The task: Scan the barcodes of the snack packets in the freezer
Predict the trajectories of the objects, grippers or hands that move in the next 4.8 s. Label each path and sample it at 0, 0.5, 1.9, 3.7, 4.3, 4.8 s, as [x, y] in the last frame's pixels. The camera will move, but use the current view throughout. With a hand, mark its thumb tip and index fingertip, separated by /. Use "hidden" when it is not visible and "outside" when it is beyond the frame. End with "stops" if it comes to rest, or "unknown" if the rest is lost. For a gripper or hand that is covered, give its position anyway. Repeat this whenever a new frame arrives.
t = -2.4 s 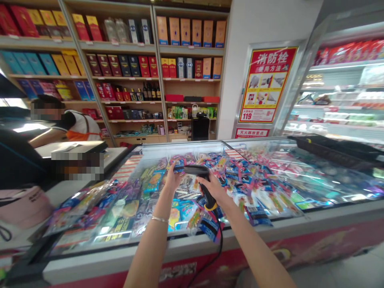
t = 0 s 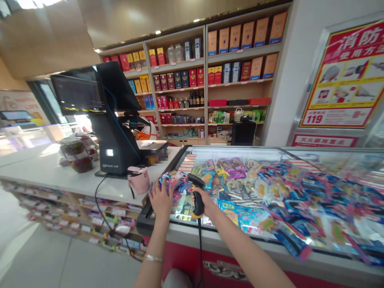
black and yellow barcode scanner: [197, 193] [219, 198] [309, 199] [284, 217] [282, 231] [276, 226]
clear packet with yellow snack: hidden hidden [261, 186] hidden [233, 186] [235, 187]
left hand: [170, 186]/[165, 178] [173, 187]/[165, 177] [269, 194]/[259, 185] unknown
right hand: [193, 188]/[191, 191] [214, 192]/[213, 192] [302, 188]/[299, 192] [276, 205]/[275, 208] [271, 220]/[271, 220] [266, 217]/[268, 217]

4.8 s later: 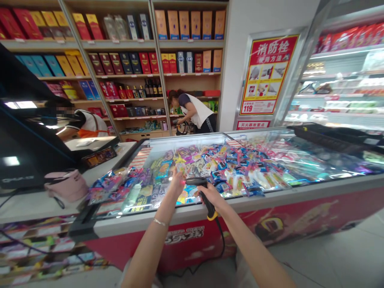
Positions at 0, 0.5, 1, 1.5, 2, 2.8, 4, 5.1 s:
black and yellow barcode scanner: [203, 191] [202, 192] [161, 191] [141, 189] [142, 192] [185, 180] [242, 185] [210, 184]
clear packet with yellow snack: [179, 170] [178, 171] [103, 175] [113, 173] hidden hidden hidden hidden
clear packet with yellow snack: hidden hidden hidden hidden hidden hidden [206, 165] [178, 163]
left hand: [185, 170]/[179, 162] [184, 171]/[177, 162] [105, 181]/[104, 168] [121, 174]/[119, 167] [116, 175]/[114, 168] [149, 163]/[147, 158] [208, 169]/[206, 160] [183, 165]/[182, 165]
right hand: [197, 187]/[198, 187] [196, 187]/[197, 187] [153, 189]/[155, 190] [134, 185]/[136, 187] [135, 186]/[137, 187] [178, 173]/[179, 175] [236, 176]/[234, 178] [203, 177]/[204, 180]

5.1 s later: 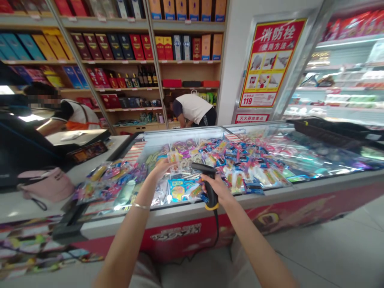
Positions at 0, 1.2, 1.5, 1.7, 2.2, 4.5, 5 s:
black and yellow barcode scanner: [208, 182] [184, 186] [172, 179] [158, 176] [143, 180] [227, 157] [225, 157]
clear packet with yellow snack: [173, 158] [163, 162] [138, 162] [94, 163] [103, 170] hidden hidden
left hand: [179, 161]/[178, 161] [168, 160]/[169, 160] [141, 159]/[140, 155] [99, 166]/[95, 158] [111, 172]/[111, 164] [208, 159]/[202, 152] [201, 153]/[198, 147]
right hand: [200, 175]/[202, 178] [176, 182]/[180, 180] [166, 174]/[167, 176] [150, 172]/[151, 172] [136, 176]/[136, 178] [222, 153]/[222, 154] [222, 152]/[219, 155]

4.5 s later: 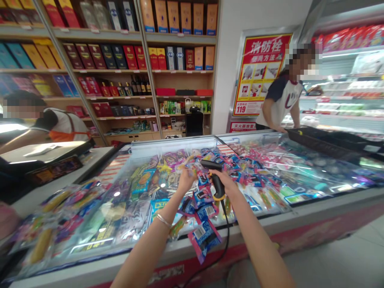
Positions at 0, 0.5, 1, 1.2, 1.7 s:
left hand: [196, 176]/[189, 168] [188, 170]/[185, 162] stops

